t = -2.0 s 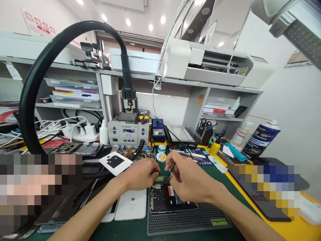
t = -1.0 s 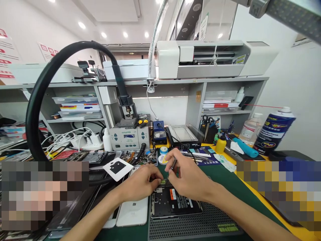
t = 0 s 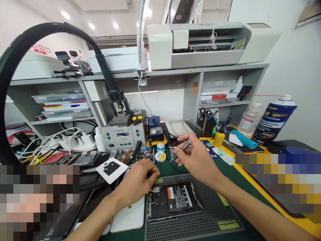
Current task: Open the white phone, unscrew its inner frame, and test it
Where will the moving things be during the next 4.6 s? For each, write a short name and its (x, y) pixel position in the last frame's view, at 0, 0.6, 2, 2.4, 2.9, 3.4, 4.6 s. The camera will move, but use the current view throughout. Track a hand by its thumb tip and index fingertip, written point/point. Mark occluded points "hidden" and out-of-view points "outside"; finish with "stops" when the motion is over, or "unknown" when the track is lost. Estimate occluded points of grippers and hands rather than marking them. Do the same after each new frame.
gray precision screwdriver: (179, 152) (184, 147) (161, 168) (156, 171) (149, 169) (146, 172) (148, 173)
left hand: (158, 172)/(159, 178) (165, 167)/(165, 172) (144, 187)/(145, 190) (143, 188)/(141, 191) (143, 189)/(138, 187) (142, 190)/(138, 186) (141, 190)/(138, 189)
right hand: (175, 149)/(177, 142) (182, 146)/(182, 138) (156, 168)/(156, 160) (152, 172)/(149, 165) (149, 172)/(145, 170) (146, 173)/(144, 171) (146, 174)/(148, 170)

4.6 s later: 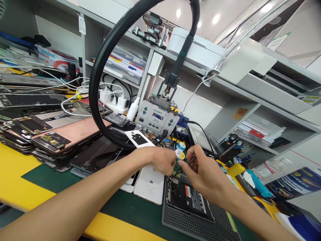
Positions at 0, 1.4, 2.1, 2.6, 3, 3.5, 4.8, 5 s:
gray precision screwdriver: (186, 165) (188, 166) (190, 164) (193, 164) (200, 160) (214, 155) (216, 158) (218, 158)
left hand: (166, 174)/(166, 172) (166, 175)/(167, 177) (166, 175)/(168, 177) (166, 174)/(170, 178) (175, 176)/(175, 175) (182, 164)/(179, 167) (177, 164)/(182, 168) (176, 167)/(182, 170)
right hand: (182, 164)/(187, 162) (187, 169)/(188, 161) (185, 166)/(188, 158) (190, 163)/(193, 155) (196, 159)/(201, 151) (209, 154)/(215, 147) (213, 159)/(216, 150) (214, 159)/(218, 150)

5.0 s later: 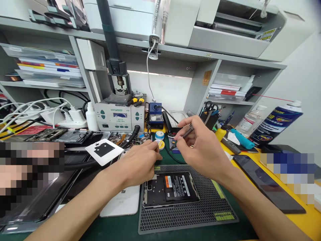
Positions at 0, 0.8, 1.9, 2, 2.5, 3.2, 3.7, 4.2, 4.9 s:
gray precision screwdriver: (182, 137) (183, 137) (155, 158) (155, 158) (150, 158) (147, 157) (146, 159) (149, 157) (154, 154)
left hand: (149, 163)/(161, 161) (151, 162)/(161, 159) (135, 175)/(138, 177) (135, 176)/(139, 178) (137, 174)/(135, 176) (137, 175)/(135, 176) (135, 176)/(136, 178) (135, 176)/(139, 178) (133, 176)/(140, 179)
right hand: (179, 140)/(178, 129) (181, 138)/(181, 128) (155, 160)/(151, 150) (154, 160)/(151, 151) (147, 160)/(147, 155) (148, 164)/(143, 155) (147, 164)/(142, 152) (149, 162)/(145, 152) (149, 156)/(150, 145)

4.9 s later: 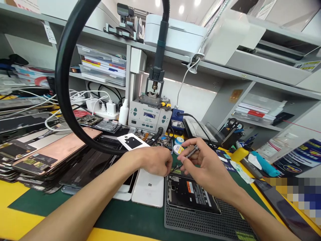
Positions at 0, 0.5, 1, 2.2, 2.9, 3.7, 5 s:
gray precision screwdriver: (186, 157) (203, 153) (225, 149) (225, 150) (225, 150) (223, 150) (205, 171)
left hand: (161, 174)/(166, 177) (181, 170)/(177, 171) (184, 160)/(182, 165) (177, 160)/(176, 165) (179, 161)/(178, 164) (178, 158)/(176, 162) (177, 175)/(174, 172)
right hand: (181, 159)/(183, 148) (198, 150)/(202, 143) (220, 147)/(225, 138) (219, 150)/(224, 140) (221, 151)/(225, 140) (219, 151)/(223, 140) (202, 168)/(202, 157)

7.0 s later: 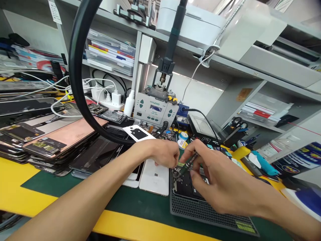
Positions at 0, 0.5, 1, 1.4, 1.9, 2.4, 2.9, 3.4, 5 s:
gray precision screwdriver: (187, 165) (188, 168) (190, 165) (209, 155) (226, 155) (245, 156) (257, 154) (247, 152) (264, 154)
left hand: (171, 167)/(174, 168) (171, 167)/(175, 170) (173, 168)/(174, 168) (177, 168)/(182, 170) (195, 166)/(191, 170) (199, 165)/(198, 170) (203, 166)/(202, 171) (187, 152)/(185, 156) (219, 165)/(218, 167)
right hand: (191, 170)/(187, 161) (191, 173)/(188, 165) (187, 164)/(187, 157) (206, 147)/(211, 143) (222, 150)/(227, 146) (238, 153)/(248, 147) (248, 150)/(260, 146) (239, 150)/(249, 144) (259, 145)/(268, 143)

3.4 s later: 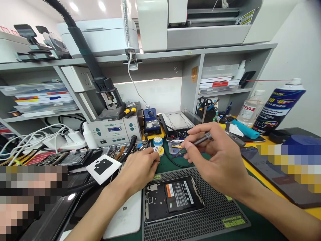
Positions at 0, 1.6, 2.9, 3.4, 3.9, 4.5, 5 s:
gray precision screwdriver: (192, 145) (201, 143) hidden (194, 147) (194, 147) (187, 155) (153, 198)
left hand: (157, 162)/(158, 166) (173, 171)/(173, 174) (154, 163)/(157, 166) (154, 164)/(157, 167) (157, 162)/(160, 166) (149, 166)/(149, 171) (147, 183)/(145, 187)
right hand: (185, 146)/(190, 135) (194, 136)/(202, 129) unknown

